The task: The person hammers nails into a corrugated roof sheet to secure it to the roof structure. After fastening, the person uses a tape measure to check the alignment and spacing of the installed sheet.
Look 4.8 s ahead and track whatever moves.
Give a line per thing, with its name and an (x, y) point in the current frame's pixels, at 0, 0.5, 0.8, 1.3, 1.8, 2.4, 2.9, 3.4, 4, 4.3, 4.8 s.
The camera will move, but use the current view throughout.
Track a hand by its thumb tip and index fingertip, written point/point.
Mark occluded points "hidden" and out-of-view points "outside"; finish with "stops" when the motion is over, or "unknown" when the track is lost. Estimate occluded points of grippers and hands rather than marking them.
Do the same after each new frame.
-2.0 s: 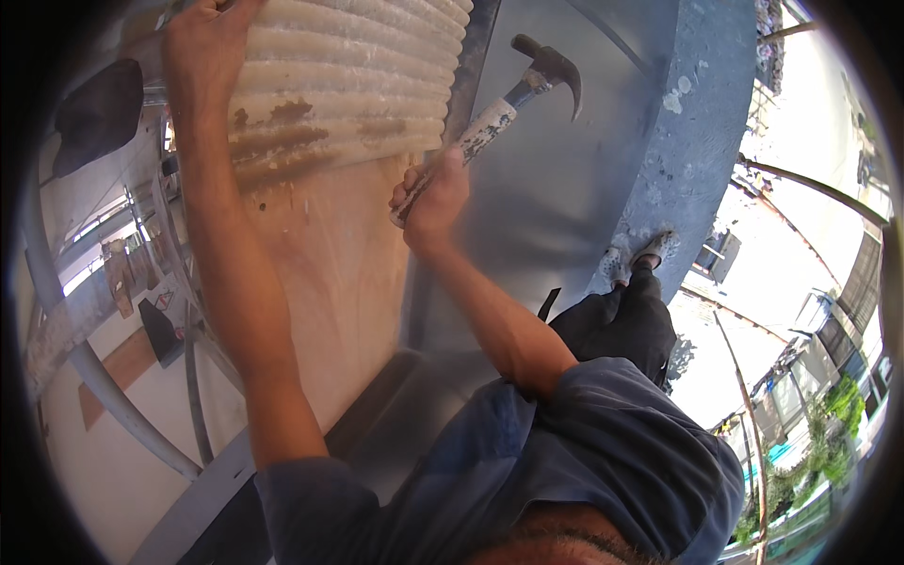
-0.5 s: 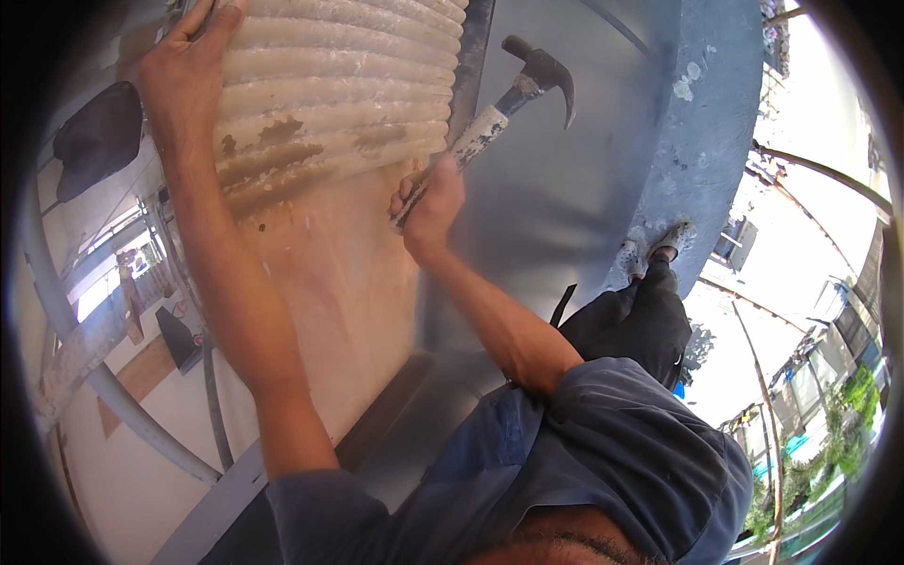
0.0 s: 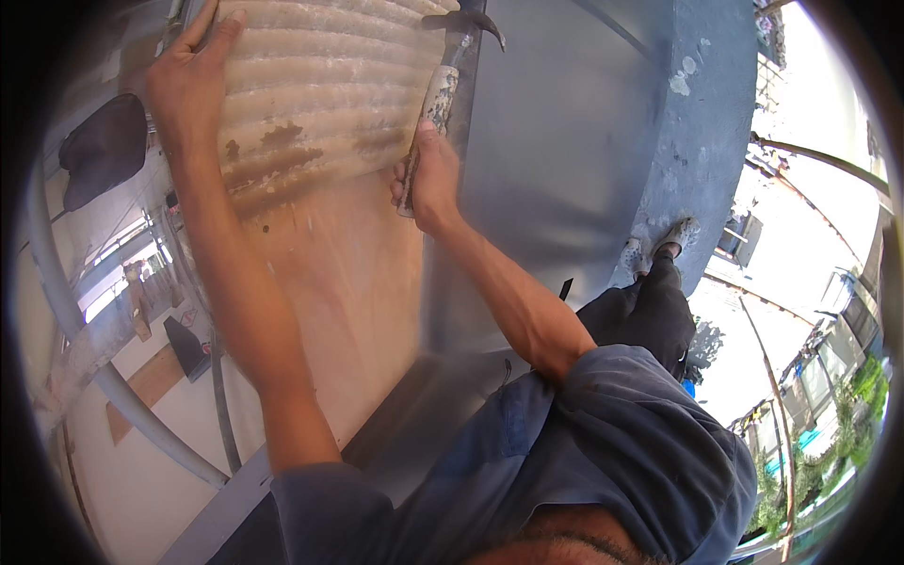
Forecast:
claw hammer with worn white handle: (442, 93) (480, 115) (488, 110) (604, 166) (787, 248) hidden hidden hidden hidden hidden hidden
left hand: (240, 13)/(212, 5) (246, 7)/outside (245, 15)/(215, 7) (231, 33)/(218, 21) (246, 24)/(231, 11) (269, 38)/(251, 23) (648, 249)/(649, 238) (624, 218)/(632, 220) (624, 233)/(626, 225) (603, 224)/(606, 222) (662, 336)/(659, 329)
right hand: (428, 123)/(409, 144) (446, 136)/(420, 145) (467, 133)/(438, 147) (585, 218)/(590, 202) (784, 255)/(797, 248) (721, 380)/(724, 376) (752, 292)/(754, 286) (758, 270)/(764, 260) (753, 323)/(762, 309) (753, 323)/(764, 307) (743, 350)/(757, 325)

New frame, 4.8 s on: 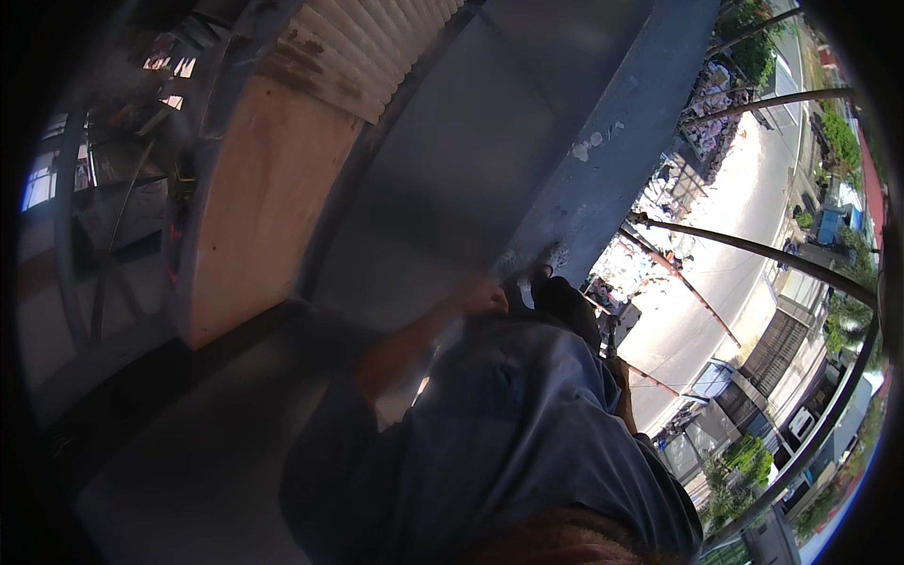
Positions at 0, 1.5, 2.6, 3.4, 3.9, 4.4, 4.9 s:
claw hammer with worn white handle: hidden (580, 230) (501, 123) (428, 93) (422, 90) (414, 88) (425, 92)
left hand: (505, 305)/(504, 302) (362, 72)/(368, 63) (372, 66)/(375, 63) (369, 57)/(367, 59) stops
right hand: (590, 355)/(604, 338) (569, 241)/(575, 243) (508, 137)/(486, 145) (436, 103)/(423, 117) (427, 100)/(417, 111) (421, 100)/(415, 111) (431, 103)/(421, 112)

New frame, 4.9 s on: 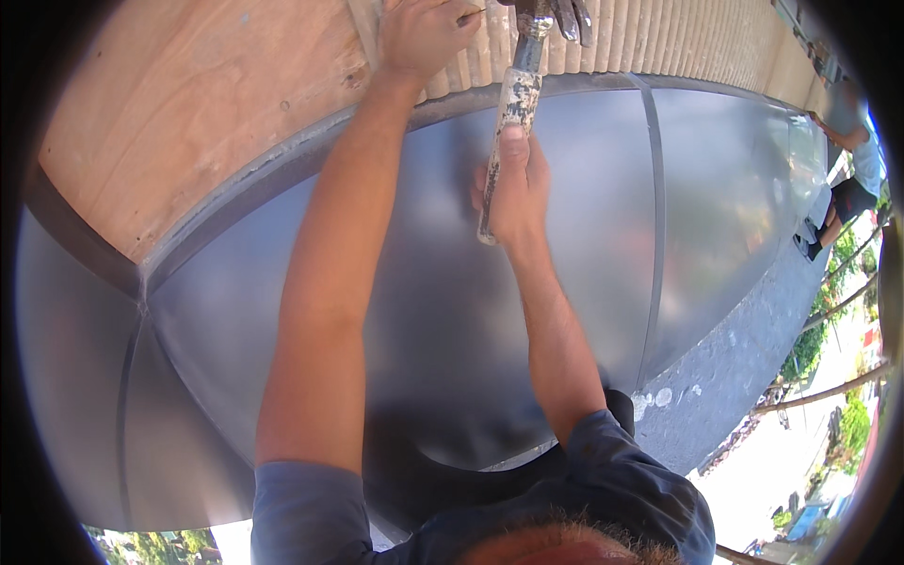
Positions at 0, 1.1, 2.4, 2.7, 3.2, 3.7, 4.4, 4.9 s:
claw hammer with worn white handle: (520, 102) (524, 97) (520, 102) (531, 88) (598, 229) (452, 168) (415, 90) (434, 98)
left hand: (474, 15)/(471, 13) (473, 14)/(466, 12) (456, 12)/outside (451, 14)/outside unknown
right hand: (516, 120)/(490, 150) (522, 118)/(496, 142) (514, 123)/(492, 151) (535, 104)/(508, 151) (611, 247)/(564, 276) (430, 153)/(387, 199) (387, 79)/(355, 107) (399, 83)/(367, 106)

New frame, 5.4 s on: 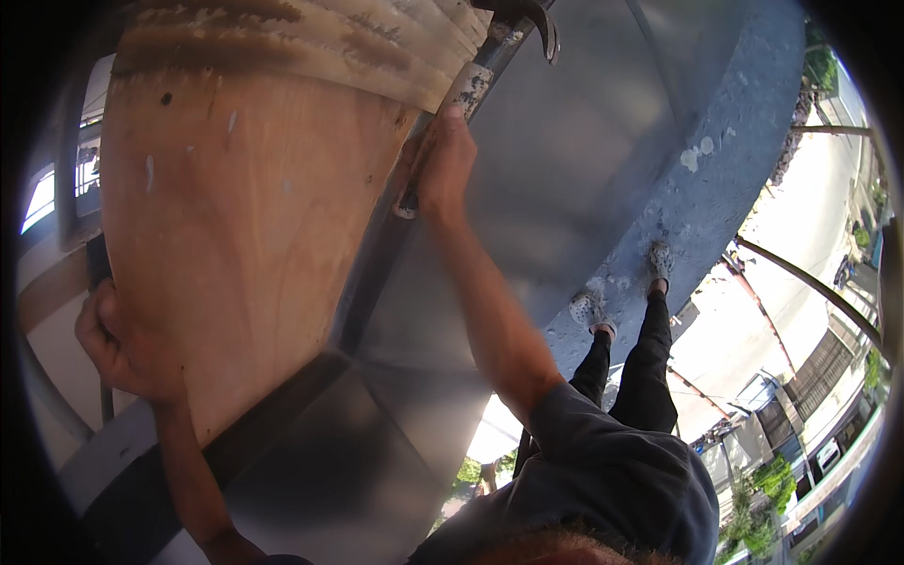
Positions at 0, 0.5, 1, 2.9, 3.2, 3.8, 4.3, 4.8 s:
claw hammer with worn white handle: (469, 89) (504, 125) (511, 104) (699, 272) (700, 219) (678, 156) (541, 102) (527, 97)
small thin nail: hidden hidden hidden hidden hidden (393, 25) (410, 24) (418, 24)
left hand: (107, 306)/(105, 284) (106, 305)/(103, 287) (120, 320)/(114, 298) (413, 54)/(410, 48) (404, 43)/(411, 38) (393, 26)/(391, 30) (406, 24)/(398, 30) (405, 23)/(408, 30)
right hand: (460, 103)/(427, 128) (485, 130)/(438, 144) (510, 120)/(471, 152) (703, 272)/(694, 284) (685, 239)/(686, 234) (683, 173)/(651, 175) (551, 123)/(535, 133) (534, 121)/(519, 123)

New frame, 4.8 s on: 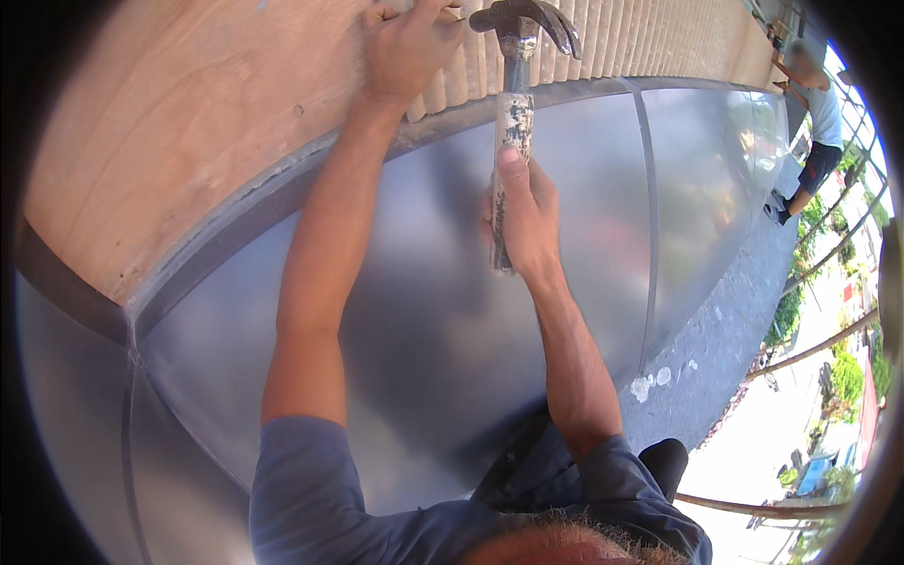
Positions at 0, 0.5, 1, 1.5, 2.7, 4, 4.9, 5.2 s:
claw hammer with worn white handle: (514, 124) (515, 116) (514, 111) (504, 114) (523, 112) (517, 116) (644, 246) (598, 318)
left hand: (450, 20)/(449, 8) (449, 22)/(444, 9) (450, 22)/(443, 10) (454, 21)/(444, 13) (446, 23)/(424, 12) outside outside (319, 66)/(340, 35)
right hand: (509, 140)/(487, 176) (504, 132)/(485, 167) (513, 128)/(491, 171) (505, 130)/(487, 171) (513, 124)/(489, 168) (493, 127)/(467, 163) (655, 276)/(604, 299) (622, 331)/(582, 367)

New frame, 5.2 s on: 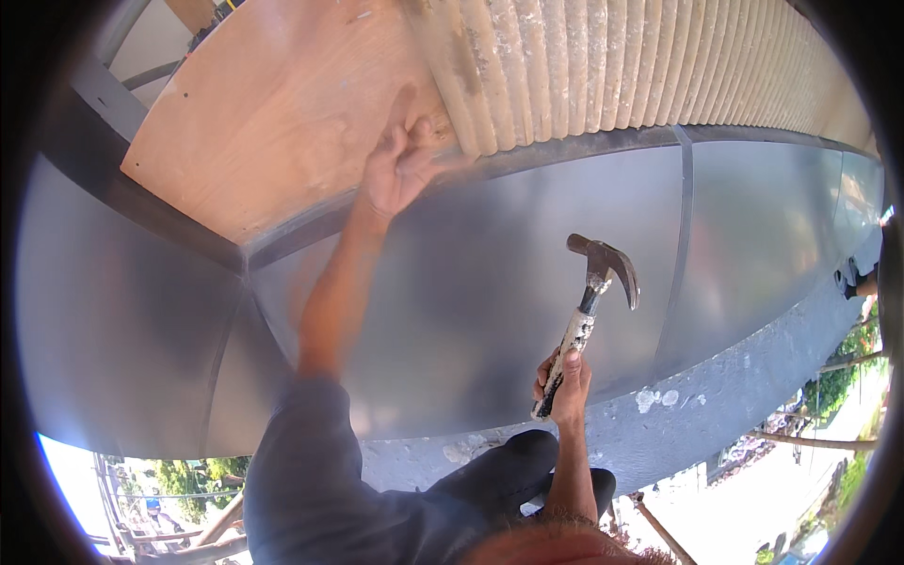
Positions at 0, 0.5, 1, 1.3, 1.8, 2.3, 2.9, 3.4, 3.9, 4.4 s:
claw hammer with worn white handle: (576, 333) (571, 346) (477, 204) (472, 219) (476, 196) (478, 198) (495, 361) (539, 486) (590, 463) (534, 464)
left hand: (401, 133)/(419, 97) (261, 137)/(267, 128) outside/(239, 13) outside/(245, 3) outside/(227, 2) outside (272, 18)/(281, 1) (372, 93)/(390, 79) (438, 104)/(451, 94) (444, 98)/(446, 93)
right hand: (583, 349)/(557, 363) (565, 355)/(540, 384) (461, 201)/(432, 219) (444, 207)/(423, 207) (448, 190)/(426, 198) (453, 195)/(426, 199) (491, 366)/(461, 376) (547, 464)/(526, 480) (589, 456)/(573, 476) (539, 460)/(521, 477)

